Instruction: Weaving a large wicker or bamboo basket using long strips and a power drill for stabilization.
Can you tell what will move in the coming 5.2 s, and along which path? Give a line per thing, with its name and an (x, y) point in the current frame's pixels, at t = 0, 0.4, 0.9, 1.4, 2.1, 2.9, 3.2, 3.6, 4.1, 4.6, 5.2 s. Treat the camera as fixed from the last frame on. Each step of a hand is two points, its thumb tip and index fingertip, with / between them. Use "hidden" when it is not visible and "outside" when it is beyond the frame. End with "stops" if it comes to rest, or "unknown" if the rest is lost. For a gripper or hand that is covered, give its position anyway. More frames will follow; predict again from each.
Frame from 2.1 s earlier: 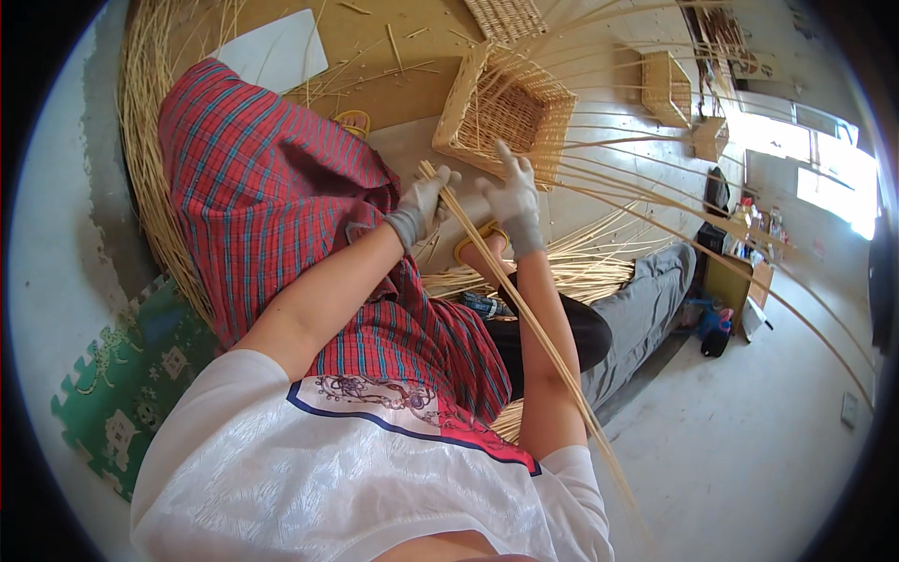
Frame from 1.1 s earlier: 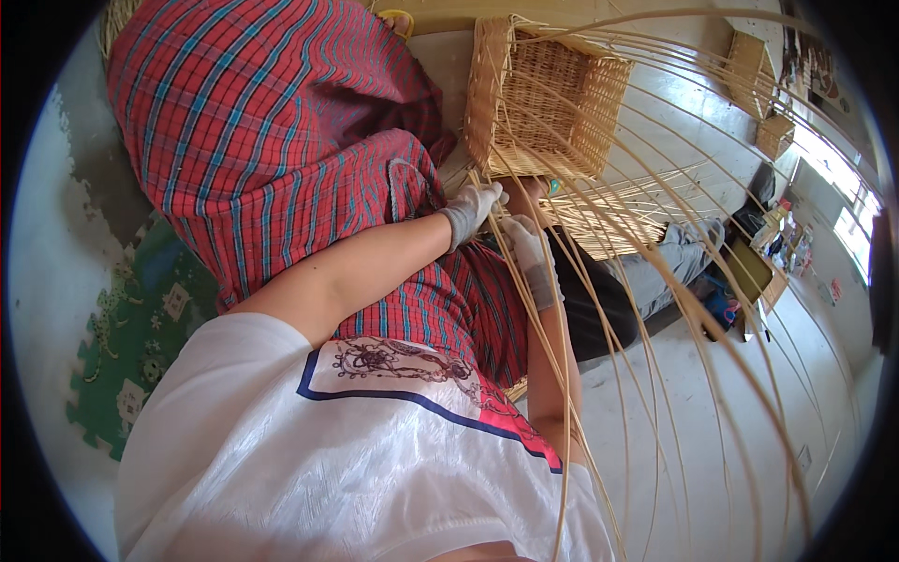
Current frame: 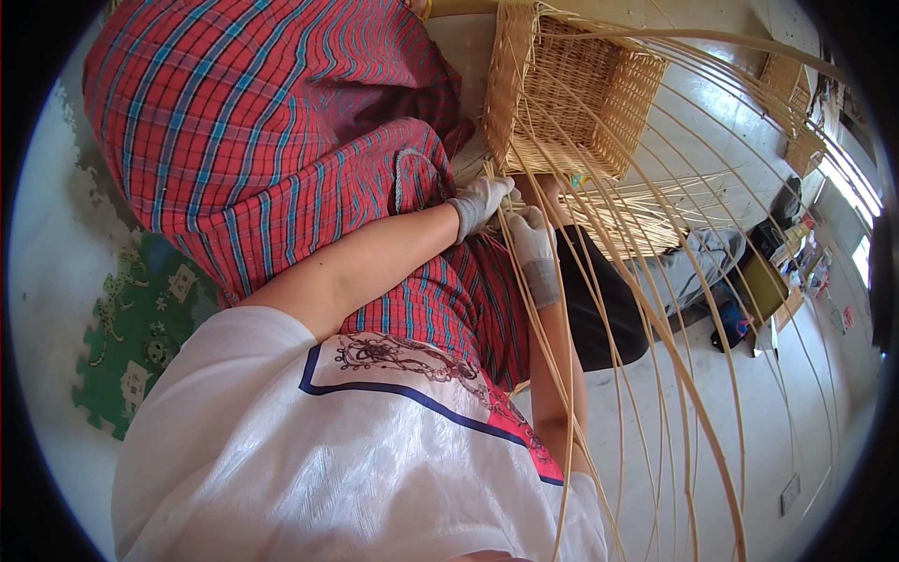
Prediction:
rectangular wicker basket with long upright stakes: (570, 96) (573, 92) (574, 95) (572, 98) (595, 61) (575, 50) (559, 65) (561, 62) (560, 66) (561, 72) outside
small bunch of long wicker strips: (545, 334) (546, 333) (542, 329) (535, 328) (568, 260) (569, 291) (557, 306) (557, 309) (563, 302) (543, 306) (592, 262)
left hand: (513, 178)/(517, 196) (512, 174)/(515, 194) (500, 179)/(510, 194) (500, 174)/(508, 194) (521, 124)/(529, 140) (525, 139)/(520, 161) (528, 148)/(526, 171) (507, 149)/(514, 160) (502, 150)/(511, 163) (488, 152)/(494, 162) (514, 81)/(529, 99)
right hand: (511, 214)/(508, 213) (509, 191)/(498, 197) (507, 195)/(498, 202) (505, 195)/(498, 202) (557, 135)/(546, 140) (613, 145)/(601, 144) (521, 177)/(515, 183) (513, 170)/(509, 179) (508, 167)/(506, 171) (502, 162)/(496, 172) (604, 105)/(607, 102)

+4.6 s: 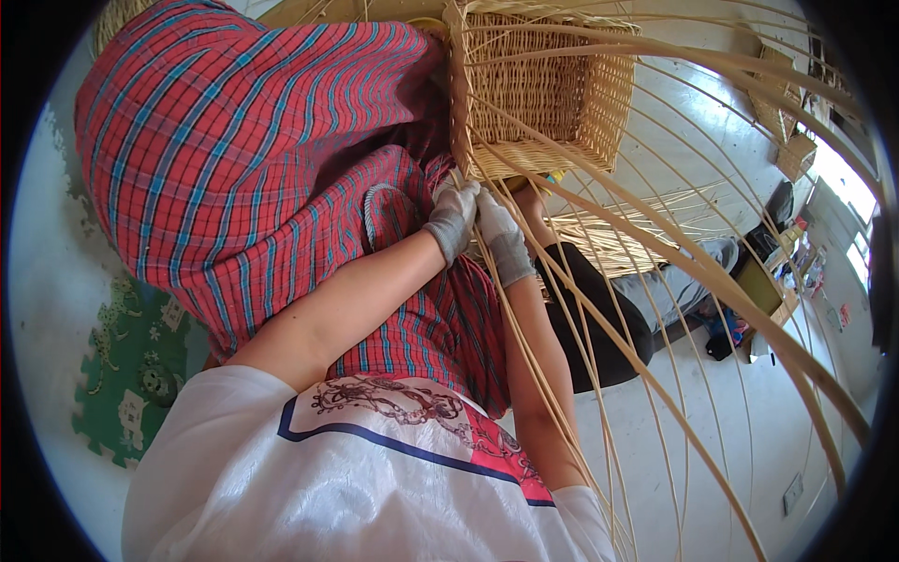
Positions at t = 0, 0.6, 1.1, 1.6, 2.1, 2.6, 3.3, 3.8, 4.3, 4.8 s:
rectangular wicker basket with long upright stakes: (541, 93) (556, 10) (553, 18) (562, 77) (563, 82) (568, 83) (570, 87) (570, 93) (568, 29) (541, 67)
small bunch of long wicker strips: (523, 337) (569, 297) (574, 316) (553, 330) (560, 319) (570, 308) (557, 320) (551, 318) (576, 270) (554, 339)
left hand: (467, 179)/(473, 189) (485, 109)/(502, 127) (505, 151)/(502, 177) (521, 168)/(521, 192) (513, 165)/(519, 184) (507, 169)/(513, 185) (498, 168)/(510, 179) (492, 162)/(503, 176) (504, 97)/(517, 104) (510, 167)/(503, 170)
right hand: (479, 191)/(475, 201) (585, 128)/(589, 124) (600, 149)/(599, 135) (515, 206)/(510, 217) (522, 194)/(514, 206) (507, 184)/(503, 188) (505, 180)/(501, 187) (507, 179)/(503, 182) (608, 154)/(618, 151) (564, 193)/(558, 186)

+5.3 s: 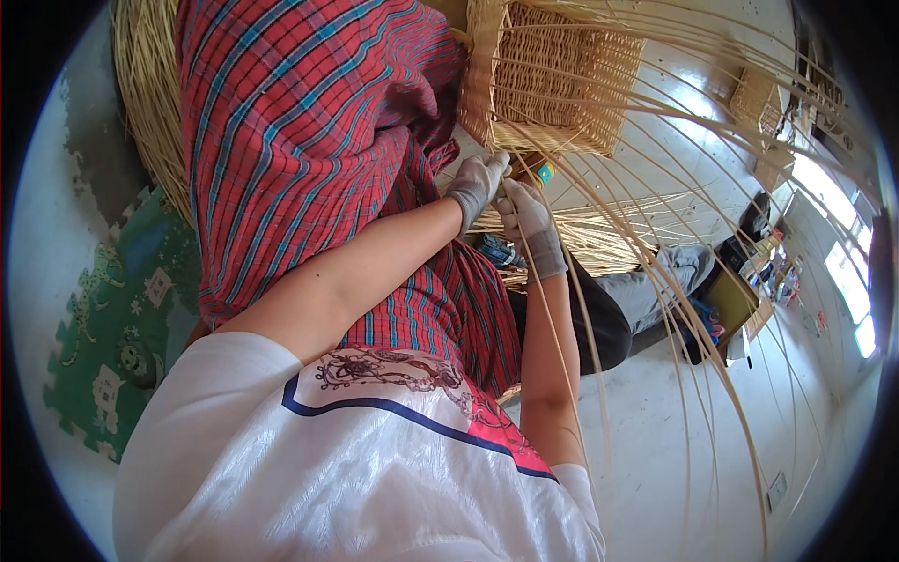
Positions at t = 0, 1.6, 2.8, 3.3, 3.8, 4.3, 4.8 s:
rectangular wicker basket with long upright stakes: (551, 79) (551, 76) (539, 90) (547, 133) (560, 227) (558, 229) (567, 236)
left hand: (506, 155)/(502, 168) (479, 148)/(482, 147) (541, 103)/(587, 70) (466, 63)/(496, 19) (467, 183)/(499, 132) (457, 184)/(504, 160) (533, 183)/(565, 171)
right hand: (509, 179)/(503, 192) (510, 155)/(507, 169) (574, 183)/(577, 180) (584, 197)/(603, 183) (579, 261)/(635, 259) (678, 209)/(751, 154) (648, 294)/(648, 256)

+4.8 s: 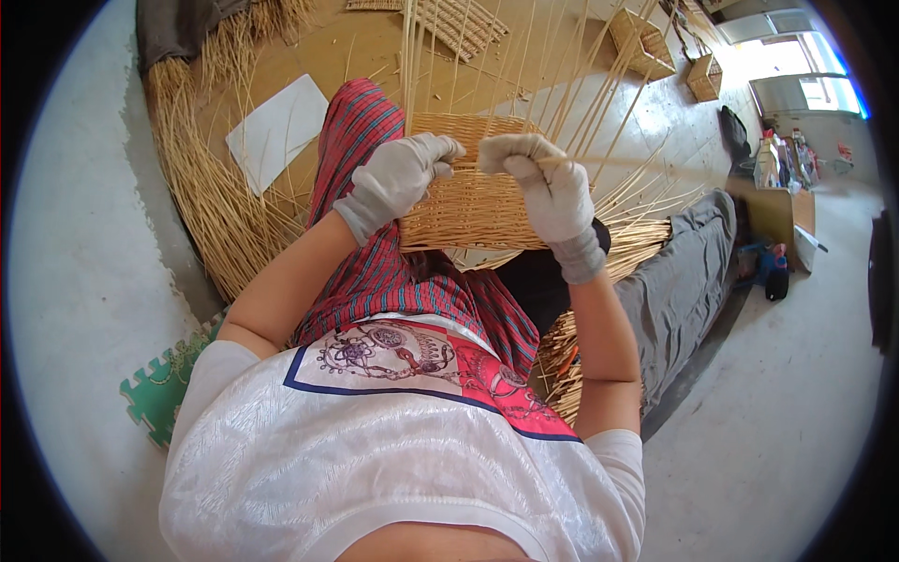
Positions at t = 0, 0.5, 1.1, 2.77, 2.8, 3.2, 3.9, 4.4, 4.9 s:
left hand: (440, 166)/(454, 152) (430, 165)/(448, 146) (423, 170)/(446, 140) (508, 126)/(504, 126) (518, 134)/(514, 133) (532, 178)/(525, 177) (526, 185)/(545, 184) stops
right hand: (519, 157)/(501, 143) (538, 140)/(525, 126) (500, 39)/outside (540, 160)/(539, 151) (545, 141)/(542, 130) (580, 205)/(578, 202) (582, 197)/(590, 180) (579, 199)/(586, 180) (586, 125)/(606, 104)

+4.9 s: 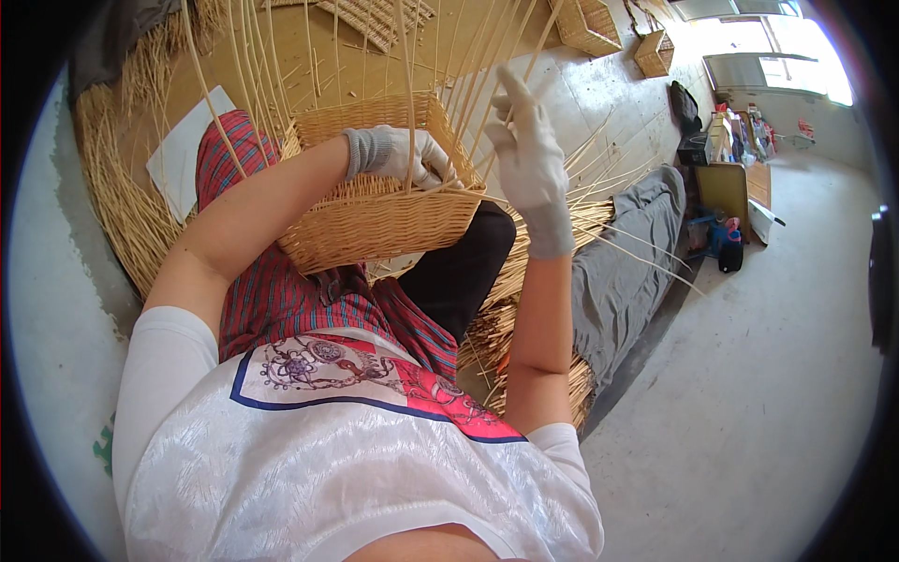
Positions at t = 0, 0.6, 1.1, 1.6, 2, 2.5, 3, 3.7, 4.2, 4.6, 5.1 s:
rectangular wicker basket with long upright stakes: (379, 185) (371, 189) (379, 187) (365, 178) (342, 164) (166, 182) (153, 173) (205, 138) (284, 132) (270, 151) (289, 140)
left hand: (438, 194)/(453, 188) (417, 151)/(425, 145) (479, 164)/(465, 169) (401, 194)/(393, 184) (402, 171)/(406, 142) (272, 191)/(256, 154) (231, 174)/(226, 131) (334, 218)/(342, 162) (374, 235)/(356, 212) (355, 239)/(386, 210) (364, 249)/(395, 220)
right hand: (496, 125)/(521, 98) (462, 200)/(480, 174) (567, 124)/(560, 110) (447, 202)/(461, 166) (453, 179)/(480, 144) (490, 488)/(533, 478) (355, 229)/(365, 223) (556, 244)/(575, 222) (452, 209)/(452, 208) (424, 215)/(425, 206) (424, 216)/(422, 205)

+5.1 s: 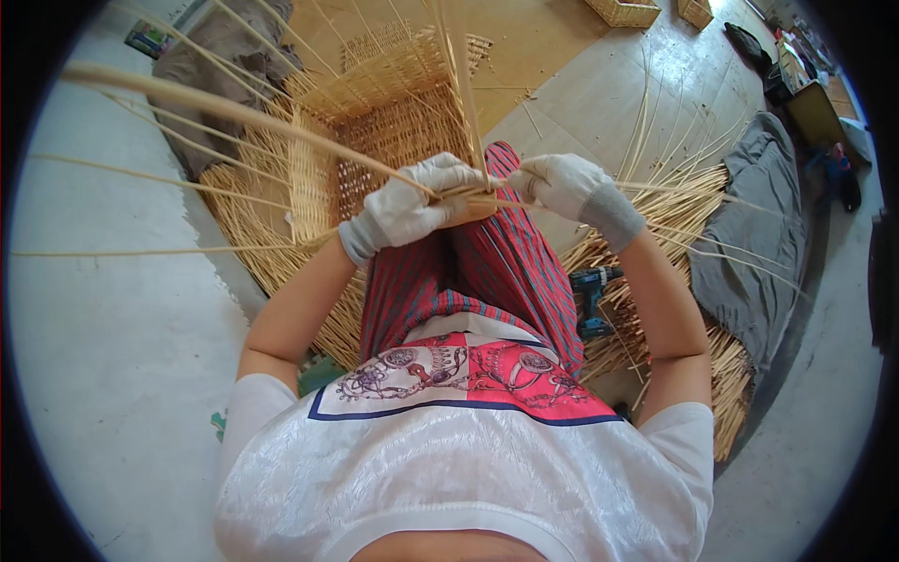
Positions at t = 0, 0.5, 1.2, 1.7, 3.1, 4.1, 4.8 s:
rectangular wicker basket with long upright stakes: (386, 138) (379, 150) (376, 153) (377, 160) (367, 156) (377, 151) (376, 153)
left hand: (467, 210)/(488, 182) (476, 217)/(489, 176) (490, 193)/(484, 172) (495, 187)/(483, 175) (499, 192)/(504, 155) (479, 204)/(482, 185) (475, 215)/(497, 179)
right hand: (519, 182)/(517, 177) (561, 202)/(555, 194) (538, 184)/(542, 205) (530, 204)/(535, 192) (484, 28)/(445, 13) (595, 203)/(600, 194) (596, 154)/(611, 154)

